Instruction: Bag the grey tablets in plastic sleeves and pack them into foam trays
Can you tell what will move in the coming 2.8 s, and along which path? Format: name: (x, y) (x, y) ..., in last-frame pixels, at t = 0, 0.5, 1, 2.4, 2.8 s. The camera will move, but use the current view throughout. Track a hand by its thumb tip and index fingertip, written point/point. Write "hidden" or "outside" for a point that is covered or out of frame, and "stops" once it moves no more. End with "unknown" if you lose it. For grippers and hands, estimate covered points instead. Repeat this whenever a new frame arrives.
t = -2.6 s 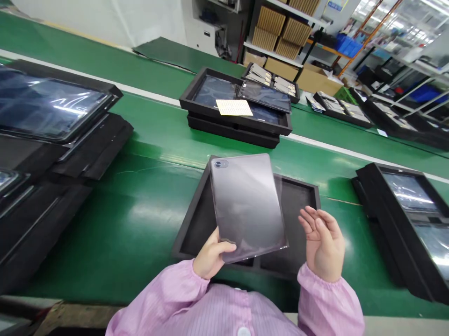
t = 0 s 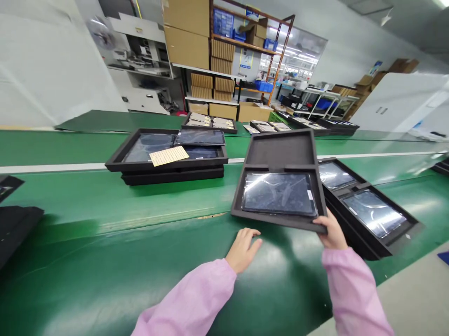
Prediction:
grey tablet in plastic sleeve: (279, 193) (253, 168) (248, 167) stops
black two-slot foam tray: (279, 177) (249, 162) (249, 161) (234, 166) (234, 166)
flat black foam tray: (8, 187) hidden hidden outside outside
left hand: (263, 241)/(260, 241) (245, 231)/(251, 232) (244, 232)/(250, 232) unknown
right hand: (308, 211)/(309, 204) (279, 162)/(279, 162) (275, 169)/(277, 171) (225, 203)/(233, 176) (214, 217)/(228, 188)

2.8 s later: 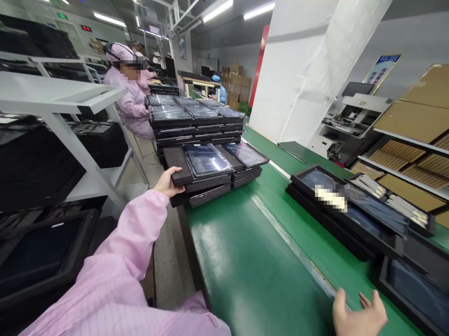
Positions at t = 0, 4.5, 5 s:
flat black foam tray: (223, 161) outside (309, 292)
grey tablet with clear film: (207, 160) hidden (305, 256)
grey tablet with clear film: (246, 153) outside outside
right hand: (335, 282)/(373, 280) outside outside

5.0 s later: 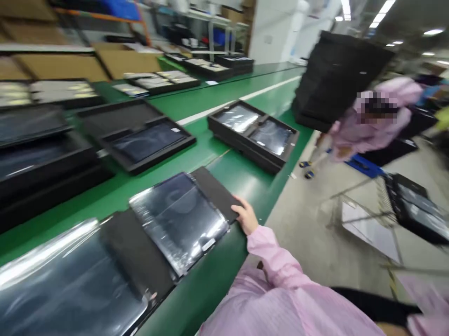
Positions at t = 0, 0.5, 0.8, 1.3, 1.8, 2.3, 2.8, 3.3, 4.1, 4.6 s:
flat black foam tray: (133, 252) (130, 256) (127, 260) stops
grey tablet with clear film: (60, 285) (57, 307) (56, 322) stops
right hand: (230, 198)/(229, 198) (211, 196)/(219, 185) (99, 233)/(100, 222) (69, 259)/(80, 261) (87, 256)/(120, 238) outside outside (59, 185)/(39, 186) (194, 192)/(191, 182) (127, 209)/(123, 216)

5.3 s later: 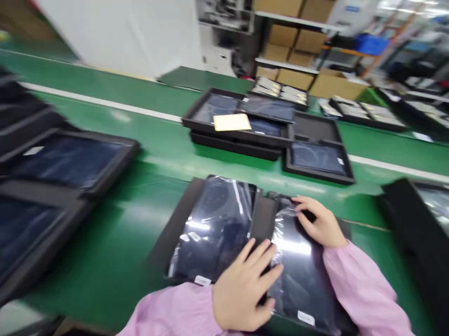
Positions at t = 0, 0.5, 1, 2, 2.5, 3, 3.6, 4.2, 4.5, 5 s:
grey tablet with clear film: (214, 231) (214, 231) (214, 231) (214, 231) (214, 231) (214, 231) (214, 231) (222, 224) (213, 229) (224, 245)
grey tablet with clear film: (302, 266) (302, 266) (302, 266) (302, 266) (302, 266) (302, 266) (302, 266) (304, 267) (283, 323) (230, 234)
left hand: (276, 302)/(282, 268) (260, 275)/(274, 270) (282, 308)/(282, 296) (234, 277)/(233, 289) (259, 286)/(252, 295) (267, 278)/(273, 262) (261, 273)/(268, 257) (211, 224)/(196, 213) (208, 230)/(209, 217) (218, 235)/(214, 230)
right hand: (300, 211)/(296, 214) (300, 212)/(291, 214) (296, 206)/(296, 191) (331, 218)/(336, 217) (325, 218)/(337, 224) (330, 249)/(319, 232) (370, 278)/(362, 262) (332, 272)/(331, 262) (326, 318)/(307, 261) (250, 225)/(257, 225)

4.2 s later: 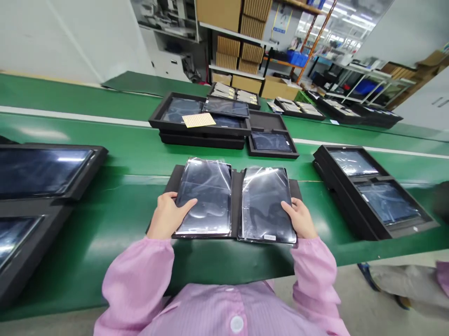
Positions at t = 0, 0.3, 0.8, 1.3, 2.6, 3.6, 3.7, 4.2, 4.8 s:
grey tablet with clear film: (205, 198) (199, 200) (210, 206) (223, 176) (254, 181) (261, 177) (261, 176) (258, 176) (257, 179)
grey tablet with clear film: (267, 204) (256, 227) (213, 198) (224, 186) (245, 181) (251, 177) (251, 175) (249, 176) (248, 179)
left hand: (196, 198)/(180, 196) (195, 200)/(193, 194) (204, 199)/(199, 200) (201, 195)/(189, 196) (255, 128)/(243, 148) (258, 126)/(244, 146) (258, 125)/(244, 146) (253, 126)/(243, 147) (255, 128)/(244, 148)
right hand: (281, 199)/(284, 201) (274, 210)/(267, 199) (227, 190)/(232, 190) (232, 192)/(239, 194) (259, 183)/(253, 167) (251, 194)/(259, 161) (254, 194)/(262, 160) (256, 191)/(262, 159) (259, 194)/(255, 164)

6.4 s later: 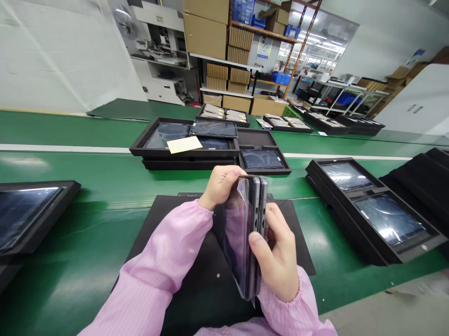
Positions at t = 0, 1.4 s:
left hand: (243, 166)/(245, 184) (254, 166)/(249, 184)
right hand: (247, 225)/(239, 204) (266, 221)/(243, 209)

